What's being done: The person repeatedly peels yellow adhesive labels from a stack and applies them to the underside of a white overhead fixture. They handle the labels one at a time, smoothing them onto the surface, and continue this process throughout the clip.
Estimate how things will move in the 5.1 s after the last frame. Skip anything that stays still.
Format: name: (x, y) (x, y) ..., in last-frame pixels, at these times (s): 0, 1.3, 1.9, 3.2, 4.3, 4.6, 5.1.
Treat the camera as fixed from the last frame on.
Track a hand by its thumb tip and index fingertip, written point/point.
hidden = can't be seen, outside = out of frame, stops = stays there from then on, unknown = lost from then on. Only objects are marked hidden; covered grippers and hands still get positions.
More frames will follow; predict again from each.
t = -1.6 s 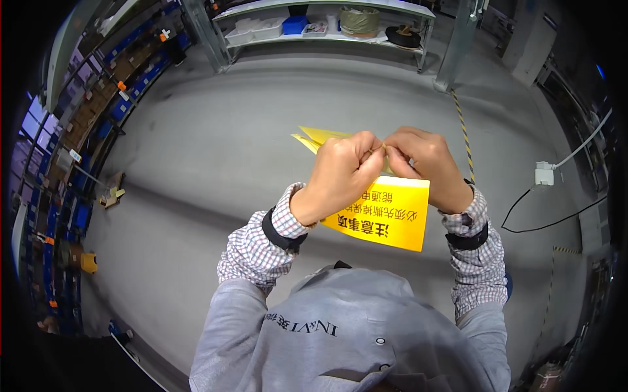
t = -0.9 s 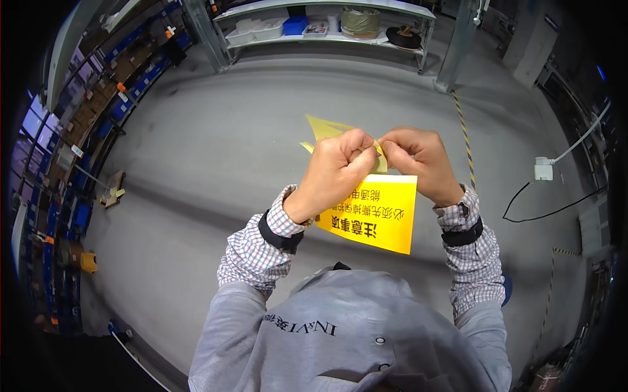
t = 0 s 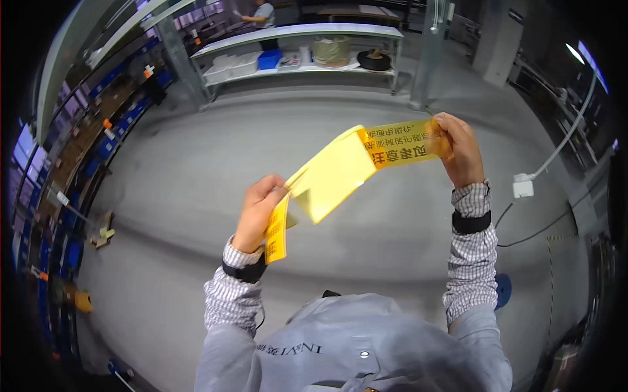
stack of yellow warning labels: (277, 231) (461, 247) (447, 201) (389, 112) outside outside outside
yellow warning label: (404, 142) (507, 143) (499, 113) (457, 58) hidden hidden hidden
pale yellow backing sheet: (332, 174) hidden hidden (291, 253) stops
pale yellow backing sheet: hidden (407, 182) (389, 133) (304, 52) outside outside outside
left hand: (284, 189)/(286, 196) (471, 207)/(436, 138) (446, 131)/(452, 112) (383, 43)/(394, 31) outside unknown
right hand: (441, 116)/(432, 124) (536, 126)/(540, 122) (536, 123)/(533, 111) (510, 77)/(504, 61) unknown

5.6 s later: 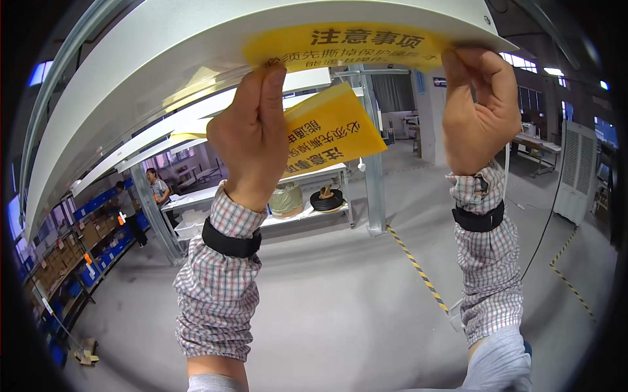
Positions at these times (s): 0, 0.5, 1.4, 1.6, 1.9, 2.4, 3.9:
stack of yellow warning labels: (329, 130) (326, 120) (259, 245) (261, 247) (289, 273) (307, 313) (269, 262)
pale yellow backing sheet: (188, 133) (187, 139) (231, 281) (234, 287) (266, 310) (318, 340) (306, 257)
left hand: (278, 77)/(278, 69) (277, 69)/(275, 66) (219, 222)/(238, 242) (226, 231)/(243, 246) (266, 270)/(283, 273) (303, 307)/(313, 304) (266, 261)/(271, 260)
right hand: (448, 57)/(462, 54) (436, 51)/(452, 46) (245, 211)/(246, 183) (266, 252)/(262, 243) (293, 262)/(288, 261) (308, 303)/(302, 297) (312, 259)/(311, 264)

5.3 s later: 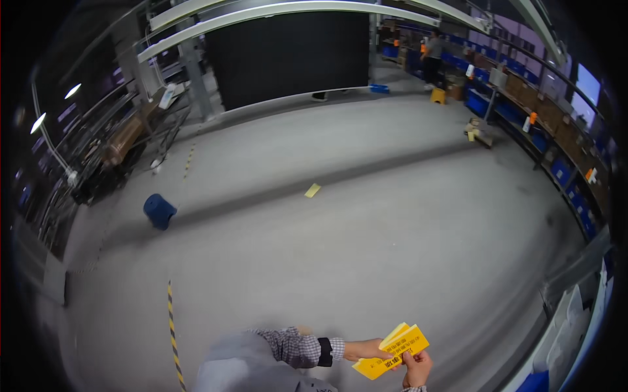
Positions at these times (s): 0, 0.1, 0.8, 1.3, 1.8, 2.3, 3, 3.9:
stack of yellow warning labels: (391, 353) (385, 341) (368, 260) (345, 271) (360, 271) (327, 289) (306, 302) (296, 311)
yellow warning label: (400, 349) (397, 341) (454, 267) (462, 266) (463, 286) (395, 276) (383, 264) (362, 275)
left hand: (394, 356)/(401, 356) (391, 340)/(398, 344) (364, 222)/(399, 265) (408, 263)/(412, 271) (419, 280)/(418, 285) (389, 289)/(390, 296) (365, 302)/(365, 307) (355, 314)/(350, 317)
right hand: (405, 352)/(409, 347) (402, 344)/(404, 339) (473, 271)/(471, 266) (480, 269)/(482, 263) (483, 288)/(488, 288) (394, 305)/(394, 300) (373, 313)/(373, 309) (357, 326)/(359, 328)

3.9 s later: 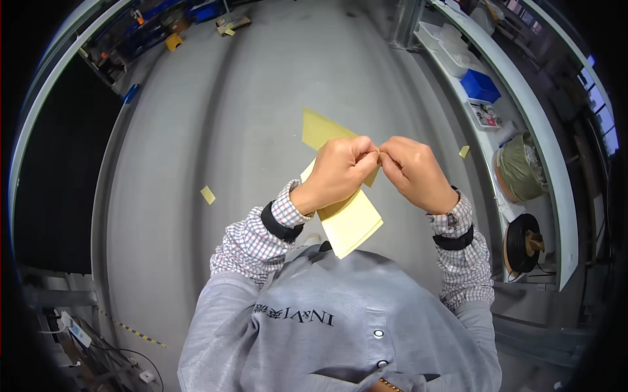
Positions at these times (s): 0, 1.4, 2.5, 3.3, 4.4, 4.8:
stack of yellow warning labels: (346, 218) (330, 235) (338, 230) (333, 227) (344, 230) (353, 229)
yellow warning label: (334, 135) (385, 116) (412, 122) (368, 162) (369, 177) (383, 180)
left hand: (372, 155)/(371, 163) (372, 175)/(372, 175) (379, 168)/(380, 169) (364, 163)/(365, 166) (378, 174)/(375, 179) (389, 173)/(382, 180)
right hand: (386, 155)/(386, 157) (405, 151)/(398, 147) (408, 155)/(407, 154) (391, 163)/(393, 158) (388, 171)/(390, 173) (398, 172)/(399, 174)

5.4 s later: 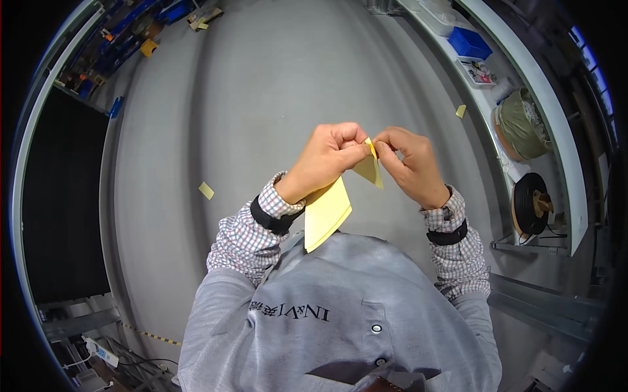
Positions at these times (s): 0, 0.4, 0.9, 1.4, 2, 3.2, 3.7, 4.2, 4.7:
stack of yellow warning labels: (326, 212) (295, 202) (298, 222) (299, 225) (329, 236) (324, 223) (349, 202) (395, 143) (463, 125)
yellow warning label: (369, 165) (381, 165) (385, 159) (371, 169) (325, 151) (397, 165) (395, 156) (478, 182) (526, 234)
pale yellow backing sheet: hidden hidden hidden hidden hidden (380, 162) (386, 157) (451, 142) (483, 129)
left hand: (369, 147)/(366, 155) (352, 137)/(355, 144) (345, 162)/(347, 165) (342, 162)/(343, 167) (347, 171)/(346, 176) (365, 166)/(362, 171) (393, 150)/(384, 158) (429, 128)/(424, 133) (482, 121)/(479, 125)
right hand: (379, 147)/(380, 147) (363, 133)/(367, 139) (369, 123)/(375, 130) (367, 130)/(373, 124) (359, 173)/(363, 174) (407, 159)/(400, 167) (409, 155)/(400, 159) (493, 202)/(491, 196) (526, 244)/(526, 242)

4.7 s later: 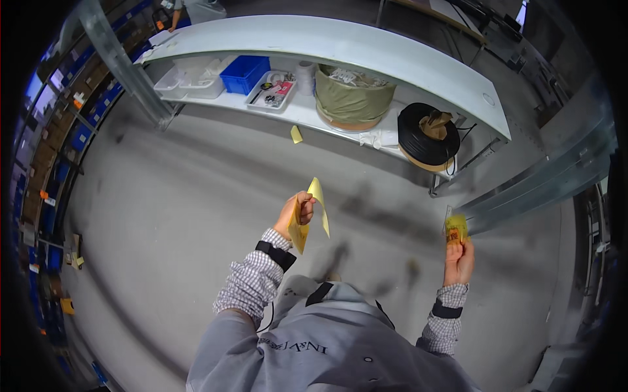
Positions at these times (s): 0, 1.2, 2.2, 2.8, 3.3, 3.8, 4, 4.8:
stack of yellow warning labels: (297, 227) (360, 165) (393, 304) (439, 375) (454, 388) outside outside outside
yellow warning label: (456, 230) (494, 234) (389, 372) outside outside outside hidden hidden
pale yellow backing sheet: (319, 201) hidden (437, 318) hidden hidden hidden hidden hidden
left hand: (310, 196)/(312, 202) (396, 175)/(411, 173) (411, 345)/(410, 348) (474, 370)/(483, 375) (490, 367)/(508, 351) (463, 384)/(485, 365) outside/(501, 379) unknown
right hand: (465, 240)/(463, 237) (493, 249)/(499, 239) outside outside outside outside unknown

